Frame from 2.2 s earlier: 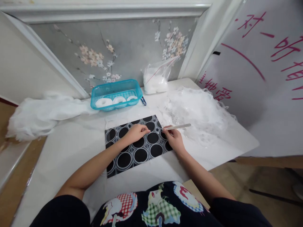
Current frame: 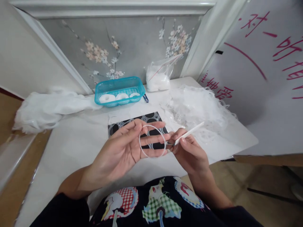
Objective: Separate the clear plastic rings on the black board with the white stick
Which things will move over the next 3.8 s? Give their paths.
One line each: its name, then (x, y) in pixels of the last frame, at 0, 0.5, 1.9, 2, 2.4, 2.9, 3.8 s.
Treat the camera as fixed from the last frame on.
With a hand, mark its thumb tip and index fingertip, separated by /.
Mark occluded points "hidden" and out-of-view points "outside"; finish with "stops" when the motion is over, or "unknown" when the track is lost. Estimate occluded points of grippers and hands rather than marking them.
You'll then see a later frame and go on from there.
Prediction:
white stick with dark tip: (188, 133) (196, 145) (186, 128) stops
single clear plastic ring: (152, 141) (164, 142) hidden hidden hidden hidden hidden
left hand: (145, 123)/(143, 135) (157, 128)/(157, 133) (168, 135)/(157, 130) (169, 137)/(157, 130) (170, 147)/(157, 133) (170, 152)/(153, 136) (164, 140)/(166, 139)
right hand: (181, 139)/(176, 141) (188, 152)/(183, 153) (172, 130)/(171, 135) stops

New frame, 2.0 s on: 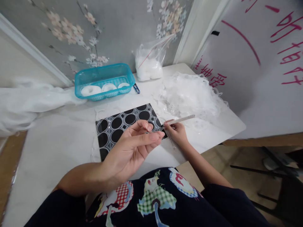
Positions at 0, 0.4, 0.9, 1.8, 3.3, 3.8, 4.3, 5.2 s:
white stick with dark tip: (179, 120) (179, 121) (179, 121) (180, 120) (178, 112) (140, 135) (114, 154) (146, 111)
single clear plastic ring: hidden hidden hidden hidden hidden (124, 150) (103, 152) (132, 135)
left hand: (160, 136)/(146, 129) (160, 151)/(145, 134) (160, 156)/(141, 138) (157, 134)/(159, 134) (152, 134)/(154, 121) (122, 172)/(132, 134) (113, 143)/(120, 143) (112, 136)/(111, 127)
right hand: (165, 123)/(164, 127) (164, 123)/(164, 127) (165, 123)/(164, 128) (165, 123)/(165, 128) (166, 111)/(169, 114) (127, 147)/(129, 147) (103, 202)/(98, 203) (128, 131)/(128, 136)

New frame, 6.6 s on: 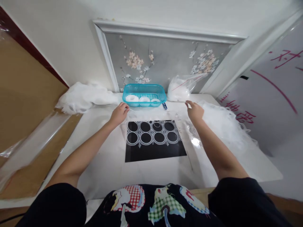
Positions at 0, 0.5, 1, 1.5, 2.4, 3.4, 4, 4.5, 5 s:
white stick with dark tip: (189, 106) (161, 123) (147, 133) (148, 134) (174, 111) (162, 136) (179, 124) (172, 139) (172, 150)
left hand: (128, 109)/(129, 109) (136, 159)/(137, 153) (137, 162)/(135, 152) (139, 162)/(137, 152) (140, 166)/(135, 154) (151, 164)/(148, 153) (153, 166)/(149, 152) (165, 165)/(162, 152) (165, 169)/(161, 153)
right hand: (189, 104)/(187, 102) (150, 125)/(148, 126) (135, 140)/(135, 142) (136, 140)/(135, 142) (155, 112)/(149, 114) (150, 142)/(149, 144) (168, 122)/(167, 125) (164, 141)/(163, 144) (167, 145)/(161, 143)

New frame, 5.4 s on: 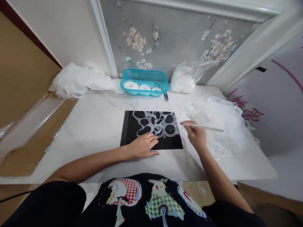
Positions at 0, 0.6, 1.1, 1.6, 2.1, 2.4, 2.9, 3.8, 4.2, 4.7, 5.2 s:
white stick with dark tip: (204, 127) (190, 134) (188, 134) (193, 133) (203, 133) (198, 133) (199, 133) (195, 134) (197, 133) (220, 123) (217, 96)
left hand: (160, 154)/(157, 142) (172, 152)/(169, 142) (169, 150)/(168, 141) (168, 148)/(168, 142) (180, 150)/(179, 142) (180, 150)/(179, 138) (180, 149)/(179, 137) (180, 148)/(179, 136) (180, 147)/(180, 136) (179, 148)/(180, 137) (161, 105)/(156, 104)
right hand: (186, 123)/(183, 125) (175, 133)/(172, 134) (174, 133)/(172, 134) (186, 122)/(182, 122) (186, 131)/(183, 132) (184, 131)/(181, 132) (185, 131)/(181, 132) (183, 131)/(179, 132) (184, 130)/(180, 131) (212, 118)/(204, 116) (185, 102)/(178, 105)

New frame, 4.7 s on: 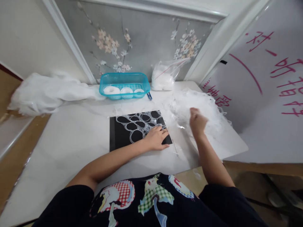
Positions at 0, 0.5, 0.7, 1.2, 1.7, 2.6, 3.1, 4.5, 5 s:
white stick with dark tip: (200, 115) (186, 95) (168, 96) (172, 92) (158, 95) (109, 116) (110, 113) (108, 115) (119, 123)
clear plastic sheet of ring cutouts: (141, 124) (147, 128) (144, 130) (145, 129) (143, 131) (143, 133) (137, 119) stops
bunch of clear plastic rings: hidden hidden hidden (119, 123) (132, 131) (114, 112) (121, 117) (81, 122) (103, 123)
left hand: (169, 146)/(168, 135) (140, 110)/(136, 110) (132, 116)/(135, 97) (132, 115)/(129, 113) (138, 118)/(141, 97) (119, 103)/(118, 98) (129, 107)/(128, 103) (112, 97)/(113, 98) (125, 104)/(122, 100)
right hand: (192, 112)/(186, 112) (160, 105)/(156, 107) (146, 105)/(143, 109) (151, 95)/(148, 98) (143, 109)/(139, 113) (133, 114)/(131, 117) (122, 139)/(113, 137) (194, 80)/(199, 87) (120, 133)/(113, 123)

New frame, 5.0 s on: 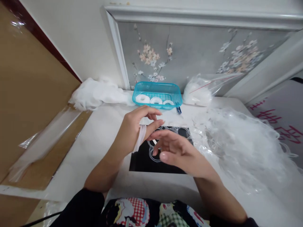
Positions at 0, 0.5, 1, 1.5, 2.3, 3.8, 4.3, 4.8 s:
white stick with dark tip: (154, 141) (153, 140) (152, 139) (155, 142) (155, 142) (155, 141) (166, 148) (159, 142)
bunch of clear plastic rings: (140, 137) (150, 138) (157, 135) (154, 130) (155, 129) (162, 136) (178, 142) (162, 137)
left hand: (164, 121)/(162, 117) (157, 123)/(159, 120) (163, 124)/(163, 124) (165, 121)/(163, 123) (167, 120)/(163, 122) (170, 129)/(166, 122) (172, 136)/(187, 135) (170, 129)/(177, 131)
right hand: (158, 158)/(150, 140) (140, 163)/(142, 148) (155, 143)/(152, 151) (164, 135)/(162, 138) (174, 124)/(175, 128) (167, 149)/(163, 150) (180, 142)/(172, 148) (209, 116)/(215, 109)

